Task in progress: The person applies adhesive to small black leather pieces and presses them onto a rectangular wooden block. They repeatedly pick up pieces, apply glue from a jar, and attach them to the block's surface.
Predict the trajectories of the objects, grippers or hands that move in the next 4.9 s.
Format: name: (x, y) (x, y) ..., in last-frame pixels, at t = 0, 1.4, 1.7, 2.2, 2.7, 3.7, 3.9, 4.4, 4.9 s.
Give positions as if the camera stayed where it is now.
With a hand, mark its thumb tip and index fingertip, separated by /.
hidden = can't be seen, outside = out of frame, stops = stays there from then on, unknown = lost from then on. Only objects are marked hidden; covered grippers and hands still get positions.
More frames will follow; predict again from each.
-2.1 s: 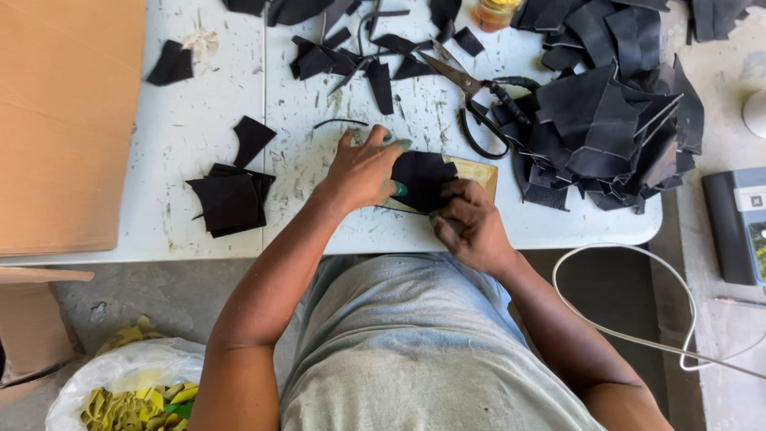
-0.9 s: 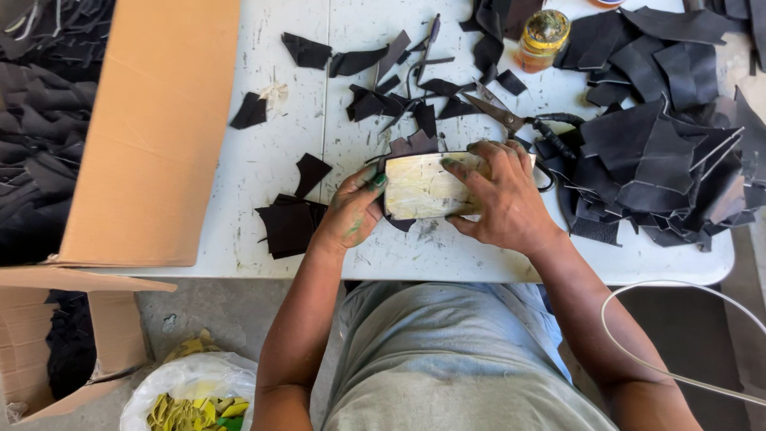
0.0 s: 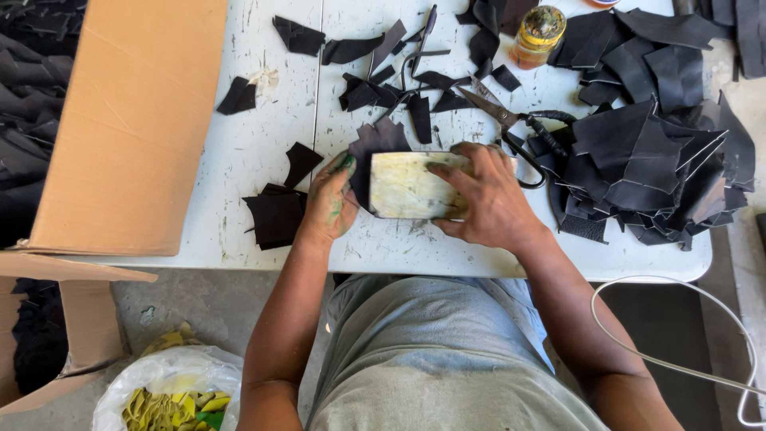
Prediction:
rectangular wooden block: (440, 186) (448, 208) (448, 208) (438, 200) (438, 198) (463, 206) stops
large rounded black leather piece: (369, 156) (419, 176) (682, 129) (651, 139) stops
stack of black leather pieces: (276, 217) (276, 217) (276, 217) (267, 209) (325, 201) (324, 211) stops
small flared black leather piece: (300, 162) (300, 162) (300, 162) (300, 162) (300, 162) (310, 146) (303, 137) (334, 183) (340, 191)
left hand: (349, 169)/(360, 155) (388, 173)/(403, 159) (316, 158)/(326, 145) (261, 213)/(237, 193) (325, 205)/(301, 169) (309, 156)/(288, 137) (297, 148)/(283, 138) (326, 177)/(320, 165) (340, 193)/(339, 178)
right hand: (438, 227)/(436, 169) (446, 188)/(461, 134) (682, 148)/(718, 102) (471, 192)/(469, 168) (386, 211)/(378, 183) (432, 235)/(420, 210) (435, 234)/(430, 210) (445, 202)/(448, 193) (377, 97)/(380, 76)

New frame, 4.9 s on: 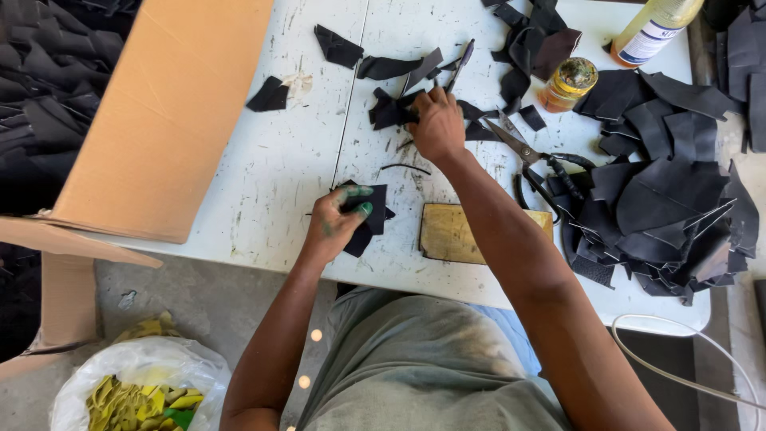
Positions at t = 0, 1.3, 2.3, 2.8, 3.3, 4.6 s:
small flared black leather piece: (369, 206) (396, 163) (329, 155) stops
long black leather strip: hidden (511, 162) (539, 145) (513, 158) (483, 155) (376, 145)
small black leather scrap: hidden hidden (376, 148) (385, 141) (425, 170) (366, 165)
left hand: (366, 208)/(366, 193) (393, 176)/(380, 131) (328, 160)/(318, 129) (387, 158)/(389, 146) (439, 200)/(430, 194) (377, 193)/(370, 162)
right hand: (410, 121)/(416, 103) (520, 150)/(521, 148) (513, 161)/(533, 130) (502, 167)/(526, 129) (461, 175)/(455, 178) (463, 149)/(458, 138)

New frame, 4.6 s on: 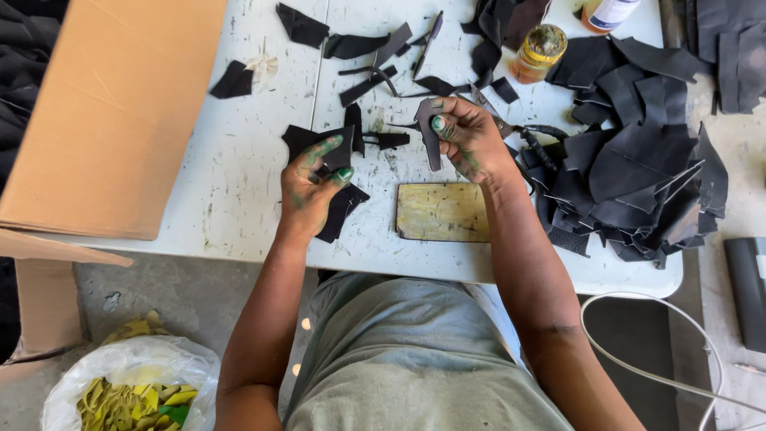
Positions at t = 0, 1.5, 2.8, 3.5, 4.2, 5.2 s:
small black leather scrap: (337, 147) (392, 151) (370, 162) stops
tapered black leather piece: (430, 132) (433, 158) (433, 158) (420, 150) (386, 152) (402, 149)
small glass glue jar: (539, 54) (539, 54) (406, 91) stops
left hand: (351, 176)/(340, 144) (390, 179)/(403, 147) (415, 120)/(387, 63) (412, 165)/(426, 144) (383, 159)/(383, 125) (396, 157)/(401, 121)
right hand: (436, 126)/(431, 115) (454, 139)/(469, 120) (470, 125)/(449, 78) (432, 99)/(402, 95) (462, 152)/(434, 116) (449, 216)/(414, 202)

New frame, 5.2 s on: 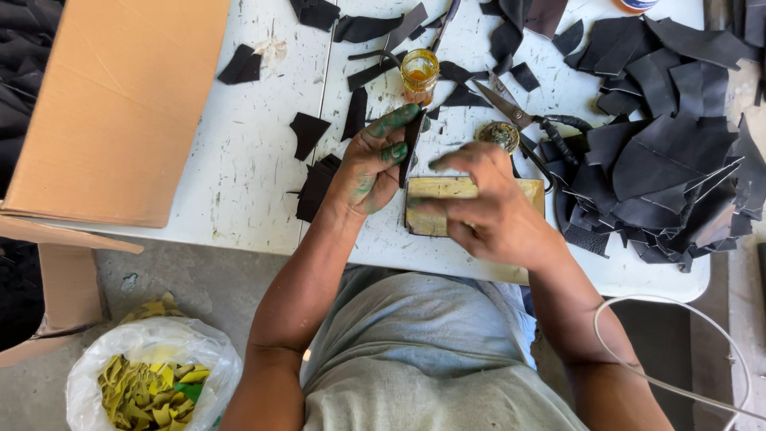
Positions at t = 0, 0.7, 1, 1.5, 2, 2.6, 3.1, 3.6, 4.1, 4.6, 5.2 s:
stack of black leather pieces: (318, 188) (318, 188) (318, 188) (324, 196) (314, 190) (299, 196) (275, 207) stops
tapered black leather piece: (410, 144) (441, 161) (438, 141) (428, 140) (432, 147) stops
squarish black leather piece: hidden hidden hidden hidden hidden hidden (326, 175) (381, 182) (395, 195) (389, 190) (383, 180)
left hand: (405, 150)/(412, 112) (420, 147)/(432, 140) (341, 138)/(372, 118) (331, 214)/(298, 190) (329, 206)/(308, 184) (323, 202)/(292, 187) (310, 186)/(291, 183) (387, 187)/(366, 149) (397, 197)/(401, 167) (389, 191)/(392, 158) (385, 197)/(389, 144)
right hand: (458, 214)/(421, 200) (451, 163)/(472, 97) (462, 151)/(486, 93) (456, 145)/(472, 100) (432, 163)/(450, 117) (388, 198)/(402, 140) (391, 195)/(406, 139) (409, 193)/(443, 125) (439, 215)/(440, 153) (426, 238)/(421, 184) (413, 283)/(405, 243)

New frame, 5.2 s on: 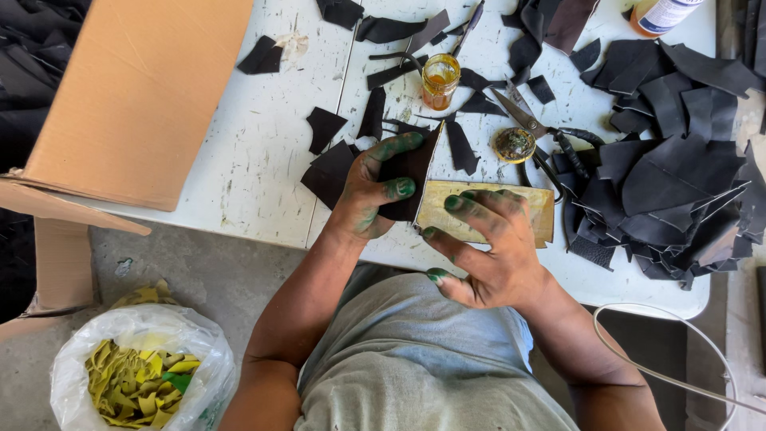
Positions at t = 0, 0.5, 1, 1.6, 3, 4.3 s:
squarish black leather piece: (408, 175) (412, 196) (406, 170) (411, 177) (300, 179) (269, 195)
left hand: (409, 190)/(416, 141) (408, 207)/(420, 162) (406, 197)/(415, 135) (409, 204)/(419, 143) (310, 181)/(304, 151) (368, 174)/(356, 140)
right hand: (432, 275)/(427, 235) (464, 205)/(465, 146) (434, 245)/(432, 197) (442, 246)/(445, 194) (465, 167)/(477, 126) (469, 156)/(456, 102)

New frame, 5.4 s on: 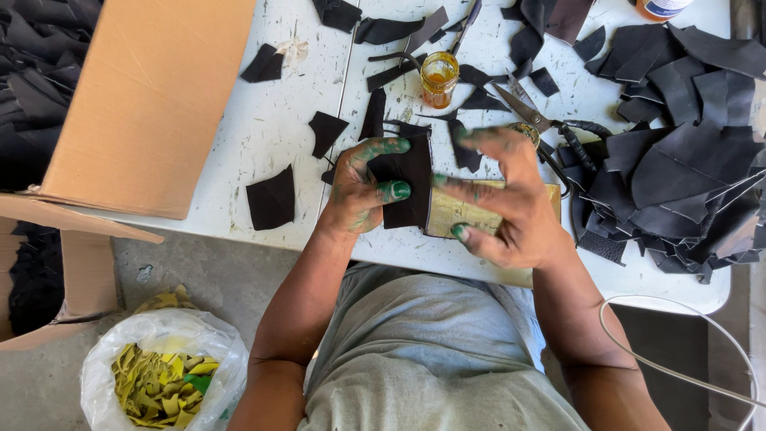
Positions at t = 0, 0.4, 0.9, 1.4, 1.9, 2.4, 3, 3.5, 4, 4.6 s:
squarish black leather piece: (402, 180) (400, 177) (401, 183) (404, 194) (419, 162) (418, 146) (416, 147) (410, 143) (405, 138) (387, 143)
left hand: (403, 196)/(402, 148) (401, 190)/(398, 143) (399, 196)/(399, 150) (402, 207)/(404, 163) (409, 159)/(393, 120) (419, 170)/(411, 143) (411, 170)/(413, 157) (406, 167)/(408, 158) (404, 161)/(406, 151) (385, 171)/(387, 164)
right hand: (467, 235)/(450, 189) (451, 266)/(440, 219) (449, 268)/(437, 213) (457, 212)/(441, 160) (440, 209)/(482, 129) (521, 171)/(521, 111) (461, 189)/(477, 128) (438, 222)/(443, 174) (420, 232)/(422, 193) (452, 171)/(459, 130)

